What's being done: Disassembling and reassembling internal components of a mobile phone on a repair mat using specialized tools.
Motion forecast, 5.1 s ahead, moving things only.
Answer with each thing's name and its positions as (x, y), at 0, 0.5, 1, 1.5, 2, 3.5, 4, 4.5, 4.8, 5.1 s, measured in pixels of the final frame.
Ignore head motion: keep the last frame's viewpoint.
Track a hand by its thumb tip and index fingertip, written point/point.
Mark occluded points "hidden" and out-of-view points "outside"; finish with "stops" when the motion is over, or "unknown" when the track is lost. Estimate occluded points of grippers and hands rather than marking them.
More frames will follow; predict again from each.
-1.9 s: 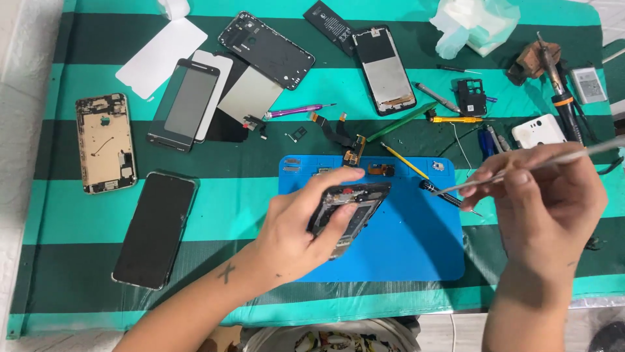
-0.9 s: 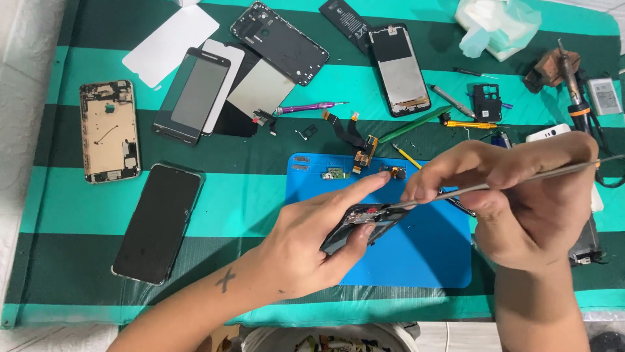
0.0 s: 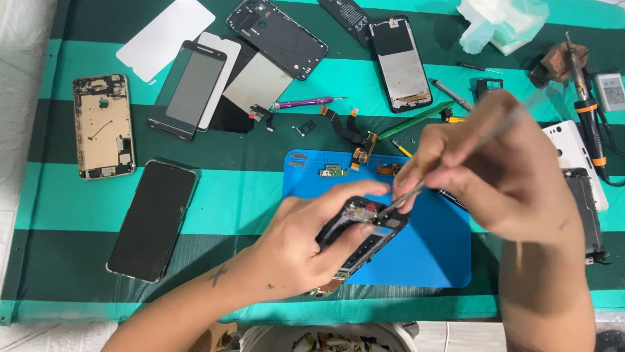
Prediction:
opened phone chassis with circuit board: (357, 244) (359, 241) (345, 234) (343, 237) (330, 234) (336, 242) (320, 242) (311, 246) (327, 250) (354, 256)
flat metal spudger: (464, 152) (460, 130) (472, 165) (434, 123) (444, 116) (507, 119) (477, 167) stops
thin yellow pry tool: (404, 151) (404, 151) (404, 151) (404, 151) (404, 151) (404, 151) (404, 151) (428, 146) hidden hidden
left hand: (367, 227)/(384, 190) (364, 225)/(381, 201) (348, 214)/(365, 184) (351, 216)/(368, 188) (321, 178)/(334, 147) (324, 163)/(292, 166) (323, 167)/(311, 154) (305, 176)/(312, 147) (314, 184)/(333, 164) (333, 194)/(352, 184)
right hand: (440, 173)/(452, 162) (435, 163)/(453, 144) (457, 178)/(482, 153) (429, 146)/(442, 128) (456, 122)/(476, 108) (495, 148)/(493, 133) (447, 177)/(449, 168) (416, 162)/(420, 158) (440, 156)/(441, 149) (446, 205)/(482, 193)

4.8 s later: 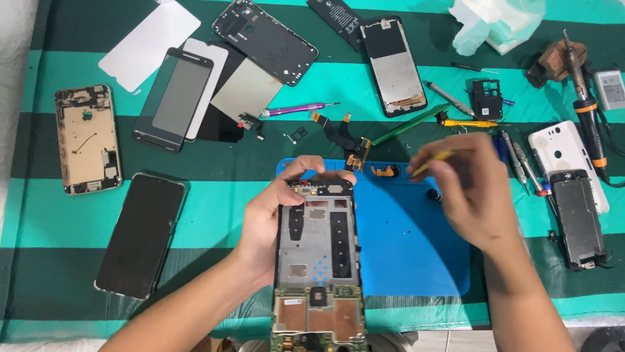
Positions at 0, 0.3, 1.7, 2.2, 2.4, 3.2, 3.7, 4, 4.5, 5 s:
opened phone chassis with circuit board: (317, 264) (345, 271) (364, 287) (373, 289) stops
thin yellow pry tool: (435, 161) (451, 214) (408, 290) (425, 295) (441, 314) (432, 295) (428, 303) (441, 318) (444, 316) (433, 296)
left hand: (303, 195)/(321, 174) (322, 206)/(342, 195) (350, 213)/(386, 213) (365, 229)/(392, 216) (367, 229)/(394, 217) (366, 230)/(393, 212) (368, 235)/(398, 213) (369, 236)/(396, 211) stops
right hand: (433, 163)/(434, 155) (440, 216)/(476, 205) (381, 276)/(378, 263) (375, 275)/(368, 256) (381, 280)/(366, 259) (373, 273)/(373, 261) (381, 282)/(369, 266) (380, 279)/(371, 262) (382, 273)/(377, 259) (378, 270)/(376, 249)

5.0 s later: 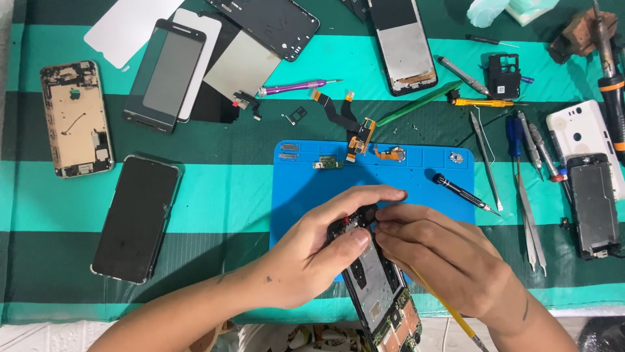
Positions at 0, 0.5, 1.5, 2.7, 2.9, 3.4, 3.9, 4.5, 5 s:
opened phone chassis with circuit board: (374, 285) (372, 285) (347, 301) (347, 311) (362, 310) (379, 267) (393, 249) (382, 229) (357, 246)
flat metal spudger: (486, 160) (486, 160) (486, 160) (486, 160) (486, 160) (486, 160) (491, 162) (498, 167) (489, 171)
thin yellow pry tool: (436, 294) (432, 300) (420, 310) (420, 317) (432, 317) (476, 115) (467, 92) stops
left hand: (368, 228)/(399, 195) (365, 227)/(400, 193) (361, 233)/(403, 204) (364, 234)/(407, 205) (367, 230)/(407, 203) (363, 210)/(392, 185) (353, 188)/(370, 163) (344, 183)/(343, 169) (347, 206)/(337, 201)
right hand: (379, 262)/(377, 241) (385, 266)/(380, 251) (379, 274)/(380, 265) (381, 282)/(373, 267) (376, 273)/(372, 262) (470, 148)/(478, 141) (489, 157)/(489, 156) (482, 168)/(482, 171) (495, 154)/(506, 155)

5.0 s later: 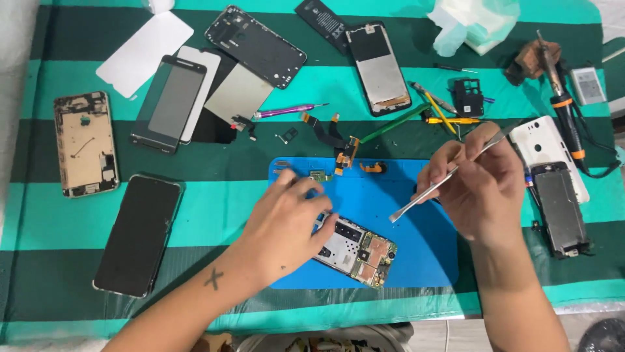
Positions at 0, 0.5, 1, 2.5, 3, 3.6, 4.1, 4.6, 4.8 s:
opened phone chassis with circuit board: (347, 246) (331, 248) (331, 248) (331, 248) (331, 248) (341, 239) (343, 241) (345, 238) (342, 243)
flat metal spudger: (451, 173) (431, 196) (406, 207) (366, 237) (369, 209) (372, 209) (341, 225) (339, 208) (334, 210)
left hand: (337, 214)/(328, 211) (358, 230)/(359, 227) (333, 213)/(336, 215) (354, 270)/(358, 262) (320, 212)/(325, 211) (313, 208)/(302, 205) (325, 225)/(319, 192) (327, 210)/(343, 180) (326, 213)/(340, 178)
right hand: (460, 161)/(469, 161) (446, 195)/(462, 190) (426, 218)/(443, 214) (381, 224)/(383, 216) (374, 225)/(376, 212) (372, 222)/(350, 202) (354, 235)/(342, 219) (361, 230)/(346, 206) (369, 229)/(341, 207)

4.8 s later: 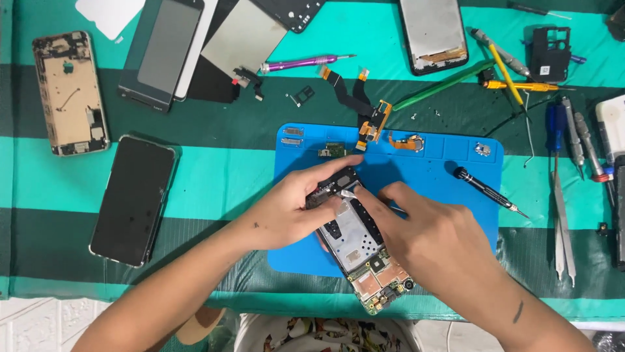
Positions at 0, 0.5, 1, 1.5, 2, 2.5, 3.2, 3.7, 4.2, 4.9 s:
opened phone chassis with circuit board: (358, 241) (353, 243) (345, 243) (340, 240) (339, 241) (350, 245) (368, 241) (367, 237) (355, 222) (359, 215)
flat metal spudger: (353, 196) (346, 198) (343, 198) (338, 195) (337, 196) (349, 200) (432, 177) (494, 160) stops
green plastic spudger: (442, 85) (442, 85) (442, 85) (442, 85) (442, 85) (442, 85) (427, 96) (401, 204) (380, 204) (372, 211)
left hand: (342, 199)/(364, 156) (347, 207)/(362, 163) (344, 201)/(359, 157) (341, 197)/(360, 158) (341, 198)/(358, 160) (347, 202)/(365, 164) (336, 177)/(355, 169) (326, 173)/(337, 166) (327, 178)/(357, 171) (317, 170)/(350, 171)
right hand: (392, 218)/(361, 192) (391, 206)/(357, 195) (380, 212)/(354, 193) (364, 212)/(350, 193) (361, 210)/(349, 192) (368, 214)/(353, 196) (427, 104)/(422, 84) (420, 229)/(378, 192) (378, 205)/(349, 190) (373, 201)/(342, 187)

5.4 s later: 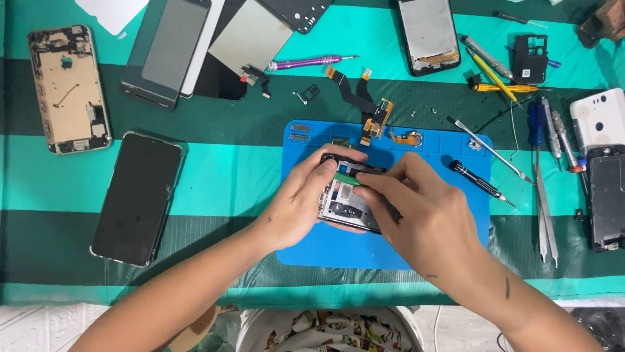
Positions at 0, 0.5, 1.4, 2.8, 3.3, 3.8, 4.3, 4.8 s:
flat metal spudger: (490, 150) (490, 150) (490, 150) (490, 142) (507, 140) (444, 231) (400, 211) (499, 189)
green plastic spudger: (366, 186) (383, 186) (376, 189) (393, 195) (393, 194) (391, 194) (375, 187) (463, 161)
left hand: (335, 160)/(362, 159) (355, 190)/(362, 159) (345, 192)/(349, 155) (344, 185)/(361, 178) (344, 186)/(360, 177) (346, 185)/(359, 178) (344, 203)/(356, 163) (321, 222)/(332, 152)
right hand: (364, 193)/(363, 175) (387, 193)/(374, 177) (372, 185)/(369, 181) (507, 170)/(496, 158) (509, 150)/(502, 132) (443, 239)/(437, 229) (404, 206)/(399, 184) (489, 182)/(485, 169)

